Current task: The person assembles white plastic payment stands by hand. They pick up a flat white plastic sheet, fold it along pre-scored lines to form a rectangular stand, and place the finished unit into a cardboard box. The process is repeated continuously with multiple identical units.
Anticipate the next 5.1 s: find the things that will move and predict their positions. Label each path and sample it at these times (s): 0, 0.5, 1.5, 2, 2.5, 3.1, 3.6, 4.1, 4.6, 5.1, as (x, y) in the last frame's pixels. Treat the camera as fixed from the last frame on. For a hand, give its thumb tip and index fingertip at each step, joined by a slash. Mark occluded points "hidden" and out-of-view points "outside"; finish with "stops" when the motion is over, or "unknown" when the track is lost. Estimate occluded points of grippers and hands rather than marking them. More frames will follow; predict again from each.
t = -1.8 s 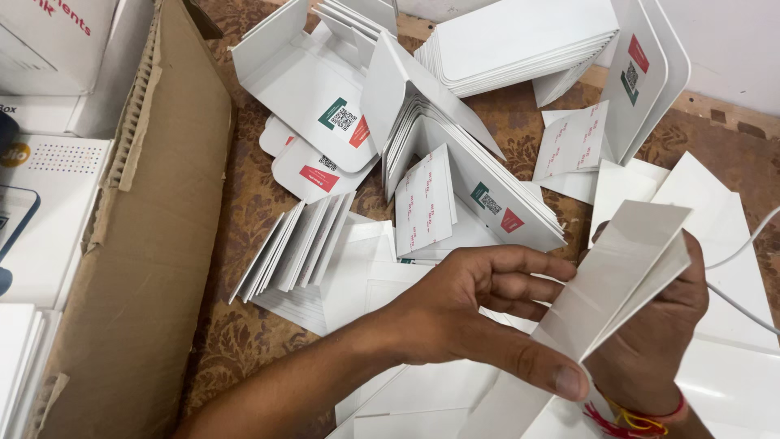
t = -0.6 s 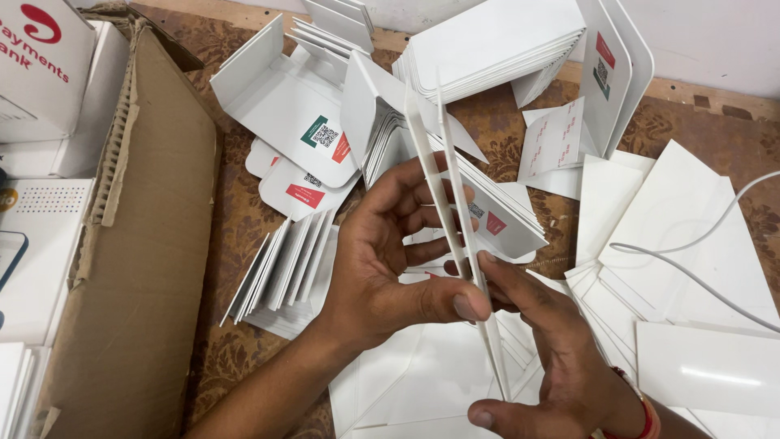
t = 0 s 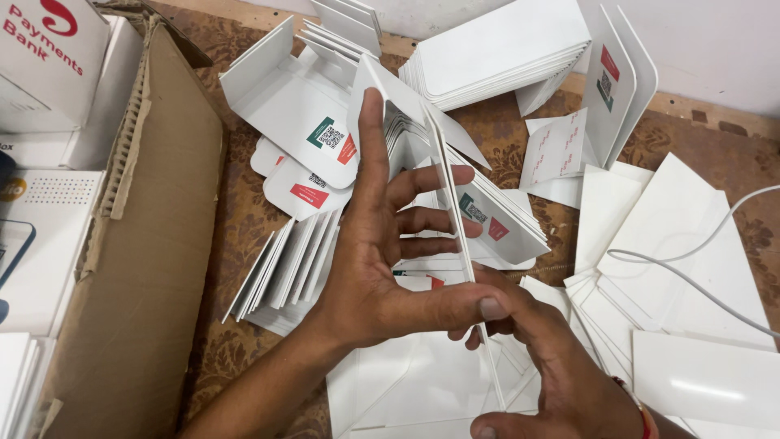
pair of white plastic sheets: (466, 262) (432, 251) (461, 238) (435, 223) (436, 211) (429, 205) (453, 210) (450, 214) (425, 234) (399, 244)
left hand: (487, 305)/(365, 110) (463, 288)/(349, 71) (420, 219)/(283, 107) (402, 194)/(273, 94) (407, 188)/(256, 84) (518, 287)/(334, 109) (531, 325)/(354, 115) (515, 317)/(393, 116) (439, 235)/(376, 105) (368, 196)/(297, 67)
right hand: (479, 421)/(457, 274) (497, 430)/(479, 265) (664, 382)/(604, 244) (509, 318)/(525, 266) (556, 282)/(576, 275) (586, 403)/(510, 304) (517, 411)/(504, 297) (511, 413)/(494, 307) (504, 421)/(484, 320) (496, 425)/(477, 324)

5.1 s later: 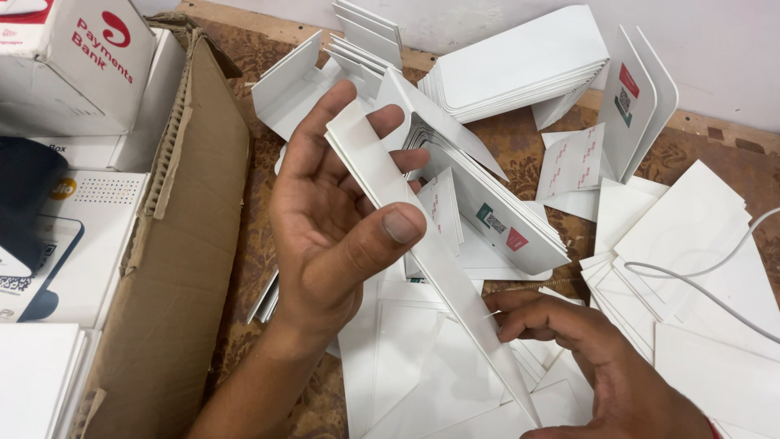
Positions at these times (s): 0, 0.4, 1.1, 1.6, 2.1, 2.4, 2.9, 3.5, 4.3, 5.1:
pair of white plastic sheets: (433, 256) (419, 258) (344, 245) (211, 227) outside outside outside outside outside outside
left hand: (417, 211)/(347, 89) (365, 204)/(320, 83) (56, 231)/(141, 82) outside/(61, 103) (70, 135)/(130, 139) (144, 121)/(190, 116) (175, 116)/(226, 110) (174, 119)/(217, 116) (216, 115)/(254, 112) (284, 134)/(305, 130)
right hand: outside/(501, 338) (561, 403)/(506, 333) (515, 344)/(486, 323) (438, 314)/(442, 270) (174, 433)/(109, 390) outside outside outside outside outside

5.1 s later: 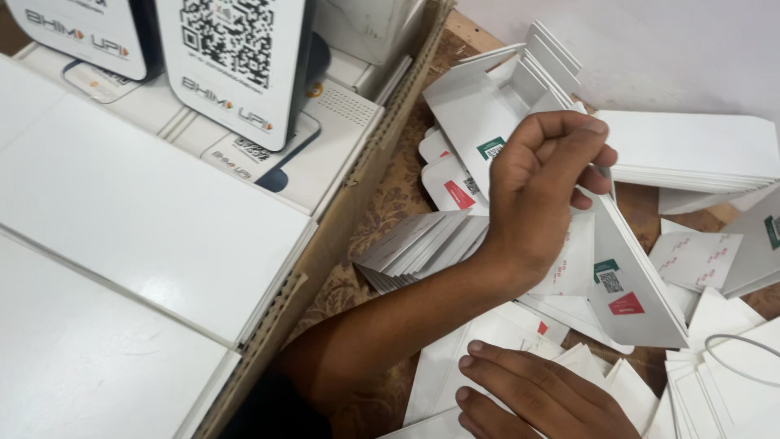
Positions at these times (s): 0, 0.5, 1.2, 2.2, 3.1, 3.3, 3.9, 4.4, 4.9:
glossy white plastic sheet: hidden (499, 430) (499, 430) (495, 423) (690, 435) (757, 347) (633, 315) (553, 238) (557, 250)
glossy white plastic sheet: hidden hidden hidden hidden hidden (571, 413) (571, 413) (571, 413) (539, 433)
left hand: (591, 136)/(594, 138) (623, 176)/(618, 178) (665, 247)/(657, 237) (711, 326)/(696, 300) (653, 222)/(680, 264) (688, 239)/(698, 268) (723, 333)/(671, 214) (649, 182)/(620, 166) (663, 171)/(625, 175)
right hand: (465, 412)/(468, 391) outside/(602, 419) outside/(565, 355) outside/(579, 381) outside/(652, 398) outside/(653, 356) (767, 418)/(649, 350) outside/(550, 409) outside/(539, 409)

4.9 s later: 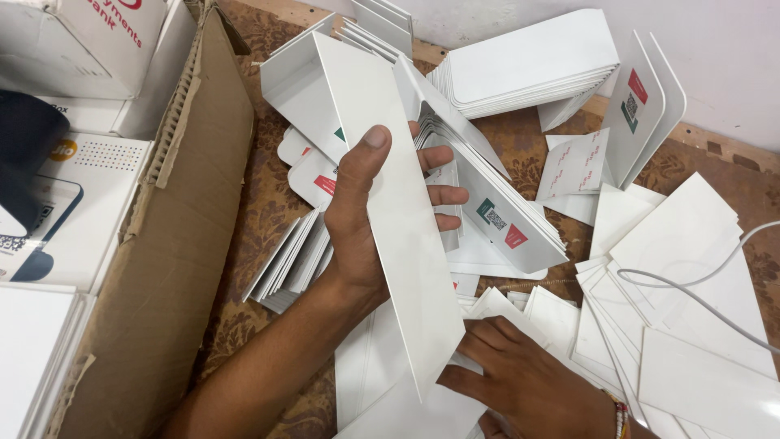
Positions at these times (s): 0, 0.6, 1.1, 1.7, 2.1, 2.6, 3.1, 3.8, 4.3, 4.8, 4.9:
glossy white plastic sheet: (396, 219) (397, 208) (411, 208) (420, 213) (425, 215) (458, 219) (474, 239) (468, 240) (469, 268) (487, 282) (485, 280)
glossy white plastic sheet: (408, 412) (391, 415) (444, 420) (495, 416) (480, 392) (493, 239) (487, 239) (477, 240) (481, 269) (495, 282) (493, 281)
left hand: (376, 130)/(417, 126) (384, 127)/(416, 124) (415, 145)/(418, 126) (418, 142)/(423, 131) (416, 157)/(420, 135) (464, 272)/(440, 130) (513, 328)/(463, 153) (519, 300)/(460, 170) (475, 234)/(386, 119) (494, 247)/(416, 160) (488, 242)/(414, 161)
right hand: (490, 421)/(434, 376) (467, 418)/(447, 379) outside/(477, 403) (543, 429)/(526, 396) (645, 423)/(554, 355) (569, 362)/(545, 301) (542, 362)/(534, 293) (519, 388)/(520, 286) (536, 393)/(535, 278) (623, 420)/(559, 347) (587, 410)/(550, 346)

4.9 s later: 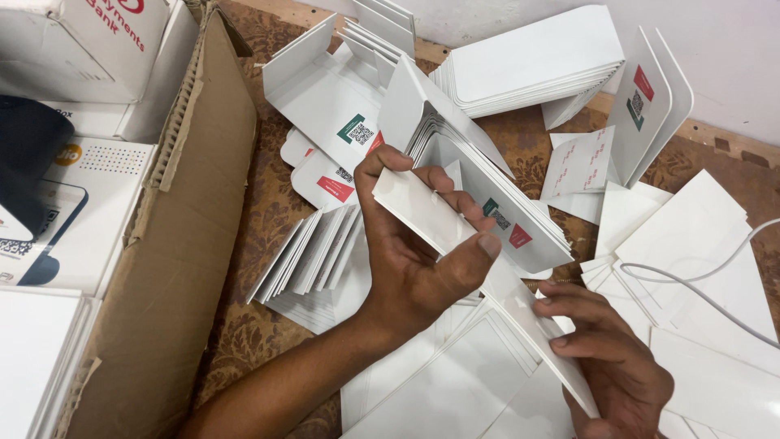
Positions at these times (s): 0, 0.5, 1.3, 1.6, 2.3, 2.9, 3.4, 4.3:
glossy white plastic sheet: (485, 278) (473, 281) (432, 264) (387, 274) hidden hidden hidden hidden
glossy white plastic sheet: (492, 278) (480, 281) (447, 259) (405, 267) outside outside outside outside
left hand: (488, 240)/(412, 159) (485, 258)/(429, 170) (305, 214)/(373, 96) (247, 146)/(333, 95) (229, 92)/(252, 78) (306, 103)/(309, 86) (320, 106)/(318, 85) (313, 118)/(321, 102)
right hand: (591, 407)/(552, 343) (526, 418)/(511, 341) (499, 407)/(496, 332) (440, 433)/(440, 341) outside outside outside outside

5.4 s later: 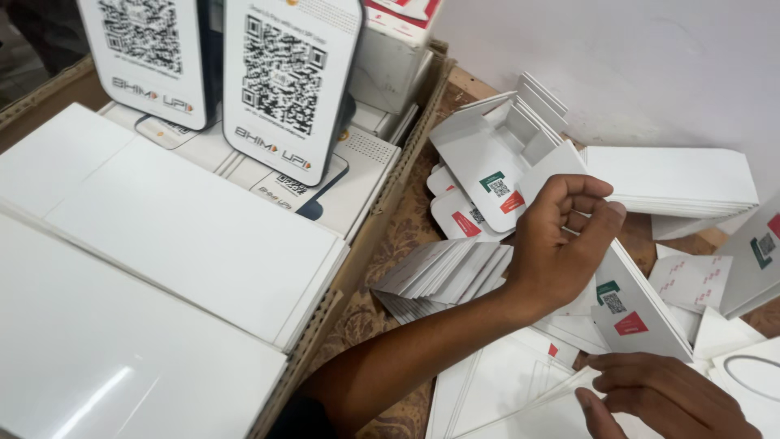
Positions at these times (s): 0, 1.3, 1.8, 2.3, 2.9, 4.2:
scored white plastic sheet: hidden (546, 437) outside (589, 438) (697, 373) (650, 269)
scored white plastic sheet: hidden hidden hidden hidden (619, 422) (564, 418)
left hand: (618, 211)/(605, 197) (645, 271)/(636, 255) (646, 272)/(639, 257) (647, 271)/(641, 256) (743, 397)/(701, 276) (681, 254)/(678, 202)
right hand: (585, 391)/(608, 407) (590, 422)/(591, 389) outside/(575, 401) outside/(636, 403) (681, 406)/(653, 362) outside/(587, 369)

